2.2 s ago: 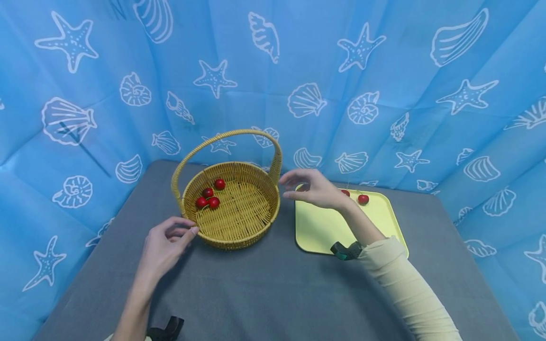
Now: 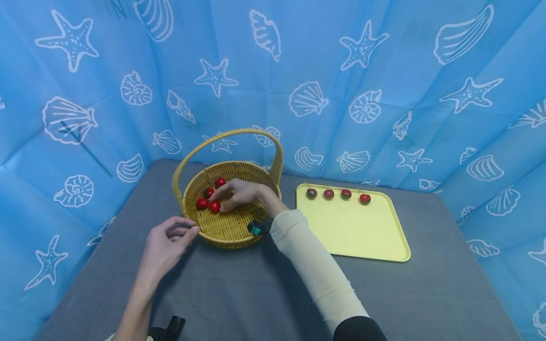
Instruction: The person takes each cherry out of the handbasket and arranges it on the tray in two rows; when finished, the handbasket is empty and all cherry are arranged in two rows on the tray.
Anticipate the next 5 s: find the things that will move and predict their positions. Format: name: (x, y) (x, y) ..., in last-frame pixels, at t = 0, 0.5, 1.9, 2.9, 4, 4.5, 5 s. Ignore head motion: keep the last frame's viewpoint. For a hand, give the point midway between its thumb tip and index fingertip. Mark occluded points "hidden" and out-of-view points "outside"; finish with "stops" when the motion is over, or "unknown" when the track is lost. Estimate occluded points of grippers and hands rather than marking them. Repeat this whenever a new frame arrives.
red cherry: (215, 206) (213, 210) (269, 183) (314, 212) (311, 217) stops
right hand: (220, 205) (217, 212) (270, 186) (317, 215) (319, 210) (296, 197) (263, 187)

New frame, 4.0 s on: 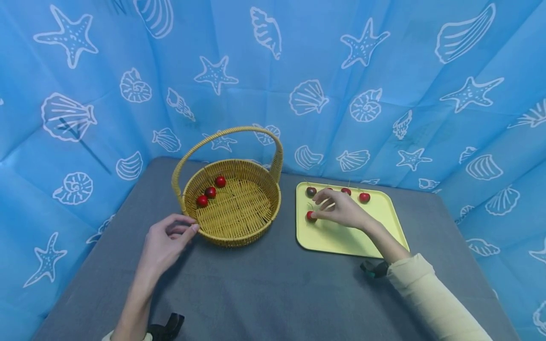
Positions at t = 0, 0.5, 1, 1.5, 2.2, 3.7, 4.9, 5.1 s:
red cherry: (220, 181) (220, 181) (220, 181) (220, 181) (220, 181) (229, 173) (320, 191) (328, 200)
right hand: (319, 209) (296, 196) (263, 185) (241, 174) (227, 175) (230, 175) (324, 196) (333, 205)

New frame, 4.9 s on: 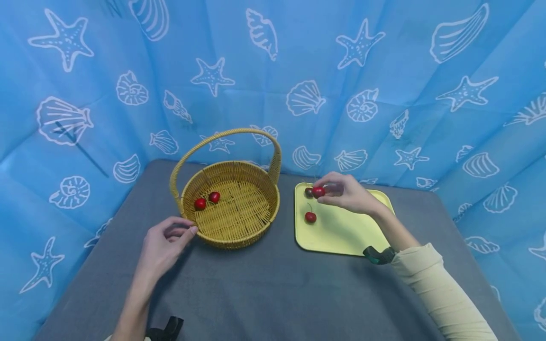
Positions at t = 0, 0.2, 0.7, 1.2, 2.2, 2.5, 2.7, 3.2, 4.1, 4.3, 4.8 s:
red cherry: (318, 191) (327, 200) (330, 216) stops
right hand: (322, 196) (331, 205) (334, 218) (337, 215) (278, 193) (249, 186) (234, 183) (221, 179) (217, 196) (217, 199) (222, 195)

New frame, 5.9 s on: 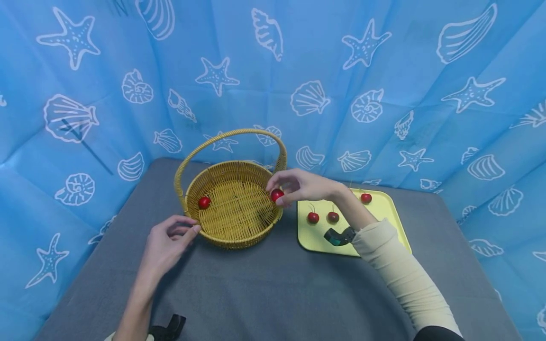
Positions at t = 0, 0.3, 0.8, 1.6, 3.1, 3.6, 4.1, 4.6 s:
red cherry: (277, 195) (304, 197) (341, 202) (349, 217) stops
right hand: (278, 199) (305, 201) (343, 203) (350, 221) (268, 195) (230, 191) (216, 190) (213, 195)

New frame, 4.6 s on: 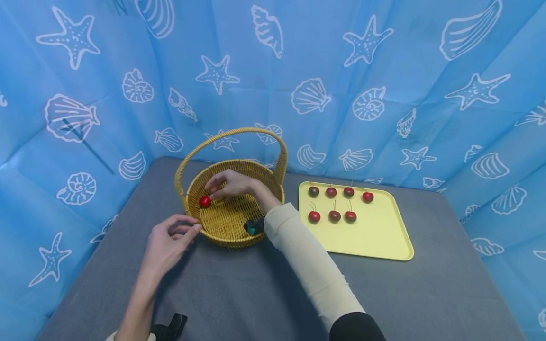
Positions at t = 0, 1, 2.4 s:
red cherry: (205, 202) (218, 184) (354, 198)
right hand: (214, 194) (221, 187) (358, 202)

